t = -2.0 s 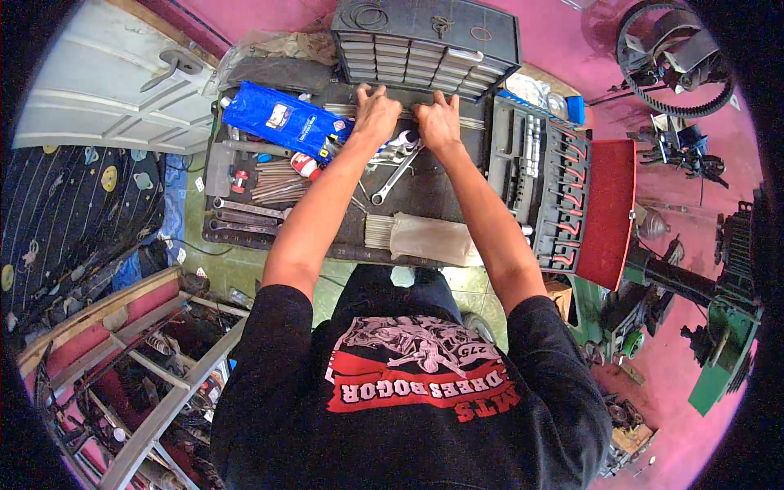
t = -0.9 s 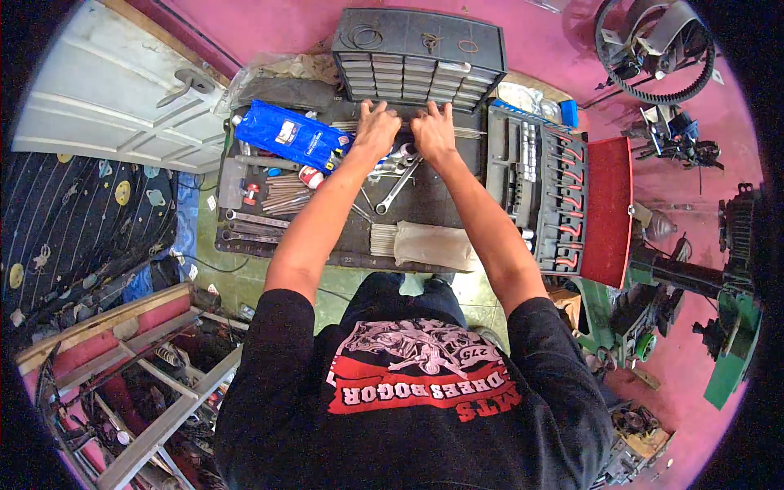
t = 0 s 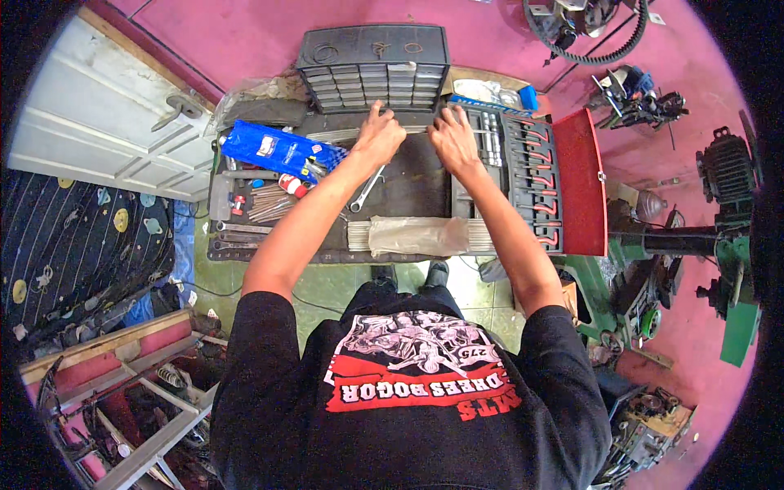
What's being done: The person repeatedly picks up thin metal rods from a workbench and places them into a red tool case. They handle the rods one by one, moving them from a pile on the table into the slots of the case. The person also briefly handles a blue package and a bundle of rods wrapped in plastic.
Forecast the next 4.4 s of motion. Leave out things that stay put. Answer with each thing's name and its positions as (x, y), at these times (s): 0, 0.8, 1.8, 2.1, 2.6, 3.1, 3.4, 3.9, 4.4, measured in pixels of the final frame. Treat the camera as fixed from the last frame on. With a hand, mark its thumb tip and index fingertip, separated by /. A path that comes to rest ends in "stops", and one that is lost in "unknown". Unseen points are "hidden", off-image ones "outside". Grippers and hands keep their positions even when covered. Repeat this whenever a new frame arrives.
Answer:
thin metal rods: (398, 127) (479, 179) (533, 226) (533, 229) (513, 226) (481, 230) (461, 233) (438, 232) (431, 229)
left hand: (387, 139)/(389, 138) (462, 181)/(467, 180) (519, 232)/(525, 227) (519, 233)/(522, 231) (506, 235)/(512, 226) (490, 237)/(498, 227) (484, 238)/(491, 227) (477, 239)/(485, 227) (472, 237)/(477, 228)
right hand: (434, 136)/(436, 132) (554, 194)/(556, 183) (603, 238)/(600, 223) (602, 232)/(598, 221) (578, 231)/(575, 219) (549, 233)/(543, 225) (531, 237)/(525, 226) (506, 237)/(500, 228) (498, 236)/(490, 227)

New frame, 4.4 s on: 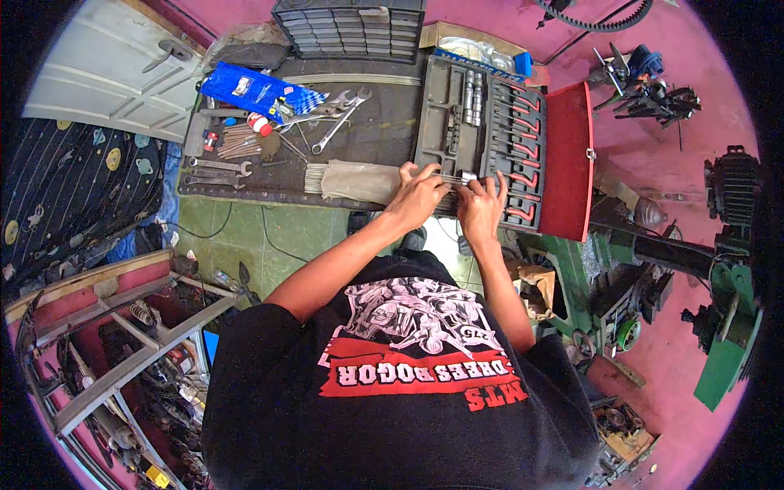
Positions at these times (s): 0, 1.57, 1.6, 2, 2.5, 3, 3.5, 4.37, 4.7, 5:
left hand: (438, 196)/(445, 187) (314, 188)/(309, 175) (315, 188)/(311, 175) (308, 166)/(307, 157) (336, 89)/(338, 83) (340, 85)/(344, 78) (340, 84)/(341, 83) (338, 83)/(342, 83) (336, 81)/(342, 79) (332, 79)/(339, 77)
right hand: (467, 199)/(459, 188) (462, 220)/(470, 195) (461, 220)/(471, 195) (459, 196)/(467, 174) (378, 98)/(378, 85) (374, 86)/(372, 81) stops

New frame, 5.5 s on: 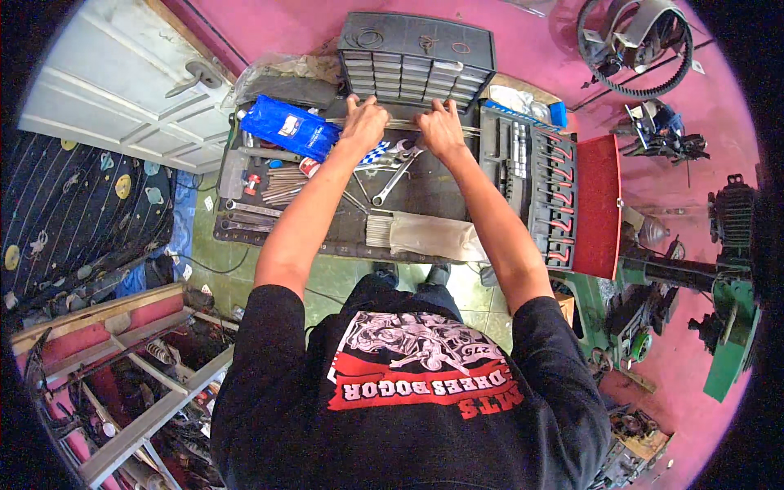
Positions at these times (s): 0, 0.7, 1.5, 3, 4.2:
thin metal rods: (403, 122) (441, 149) (522, 196) (518, 237) (454, 231)
left hand: (377, 124)/(381, 125) (427, 149)/(427, 145) (507, 194)/(512, 195) (508, 241)/(514, 236) (494, 244)/(500, 237)
right hand: (425, 127)/(422, 124) (502, 162)/(496, 157) (586, 226)/(591, 220) (581, 251)/(582, 246) (518, 246)/(515, 237)

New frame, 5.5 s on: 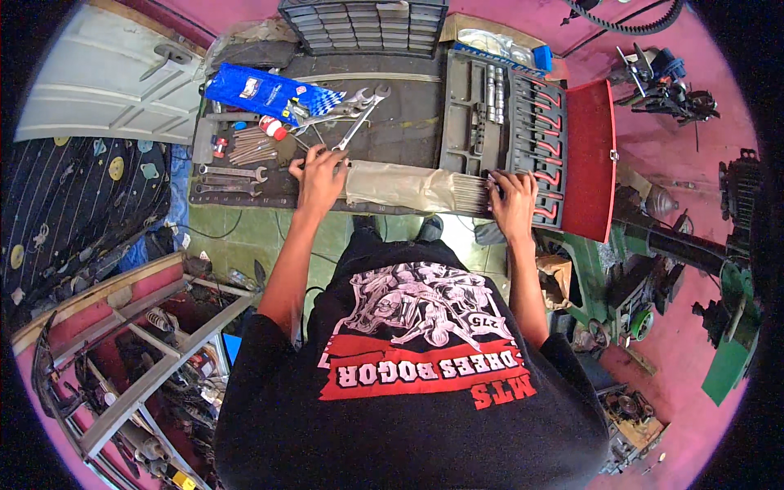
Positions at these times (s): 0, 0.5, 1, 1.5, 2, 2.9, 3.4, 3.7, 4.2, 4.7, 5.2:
left hand: (346, 163)/(345, 155) (349, 171)/(347, 167) (339, 184)/(337, 168) (337, 188)/(333, 170) (332, 132)/(334, 118) (356, 84)/(359, 72) (359, 85)/(360, 73) (357, 84)/(359, 71) (355, 84)/(358, 71) (366, 86)/(367, 82) (377, 83)/(376, 82)
right hand: (493, 184)/(495, 171) (482, 187)/(481, 175) (485, 193)/(491, 174) (487, 203)/(497, 185) (437, 138)/(436, 115) (383, 83)/(379, 78) (382, 82)/(378, 78) (381, 81)/(377, 76) (382, 82)/(378, 76) (388, 82)/(385, 78) (402, 79)/(396, 73)

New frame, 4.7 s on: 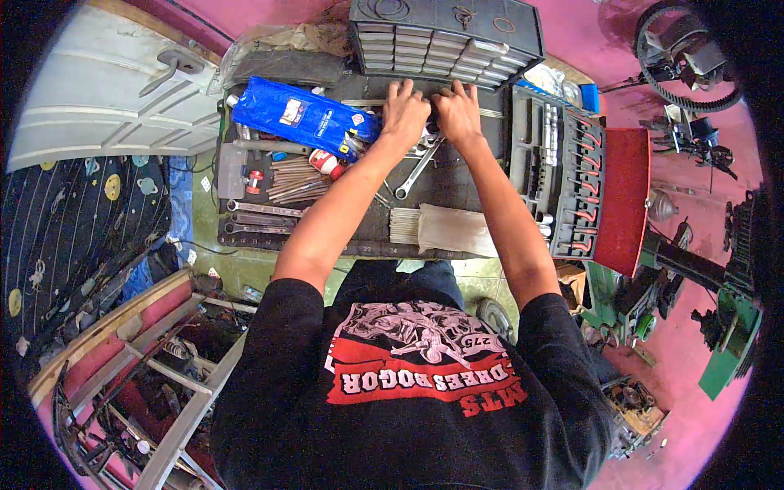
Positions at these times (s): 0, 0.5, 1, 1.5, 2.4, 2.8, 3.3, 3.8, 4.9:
thin metal rods: (423, 104) (422, 104) (425, 105) (424, 105) (429, 107) (473, 144) (524, 201) (544, 211) (566, 236)
left hand: (418, 112)/(418, 107) (430, 109)/(427, 108) (442, 107)/(439, 104) (438, 107)/(437, 106) (449, 113)/(453, 109) (481, 151)/(482, 150) (545, 213)/(544, 215) (563, 228)/(561, 226) (585, 252)/(584, 251)
right hand: (442, 110)/(437, 104) (455, 107)/(448, 99) (453, 108)/(447, 94) (455, 109)/(448, 97) (484, 119)/(480, 111) (546, 176)/(542, 159) (588, 225)/(588, 212) (596, 242)/(600, 231) (614, 266)/(620, 256)

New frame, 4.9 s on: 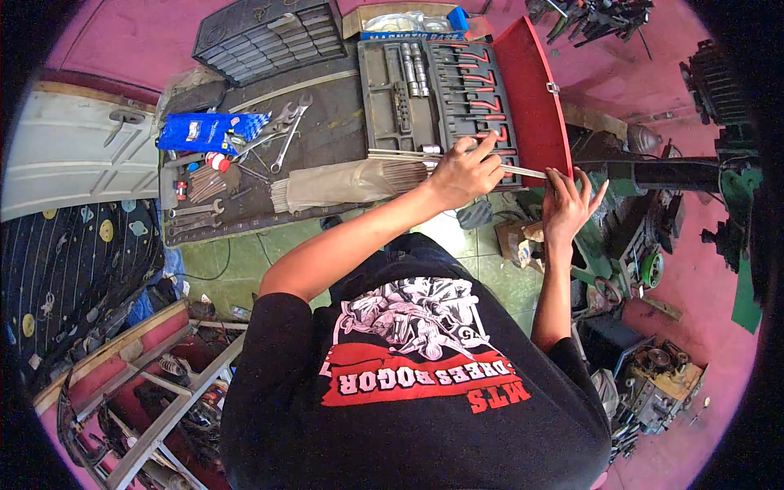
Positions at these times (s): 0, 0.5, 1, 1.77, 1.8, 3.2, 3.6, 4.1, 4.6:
thin metal rods: (462, 162) (477, 170) (471, 172) (435, 168) (434, 168) (359, 175) (357, 177) hidden hidden
left hand: (490, 171)/(490, 171) (500, 179)/(502, 180) (489, 180)/(493, 181) (447, 170)/(452, 164) (444, 169)/(450, 163) (405, 175)/(412, 165) (400, 174)/(406, 167) (395, 172)/(396, 165) (376, 148)/(375, 142)
right hand: (552, 185)/(551, 167) (564, 194)/(563, 179) (560, 189)/(556, 172) (523, 171)/(517, 159) (520, 171)/(514, 159) (435, 171)/(424, 162) (428, 168)/(424, 162) (425, 164)/(422, 159) (405, 140)/(404, 133)

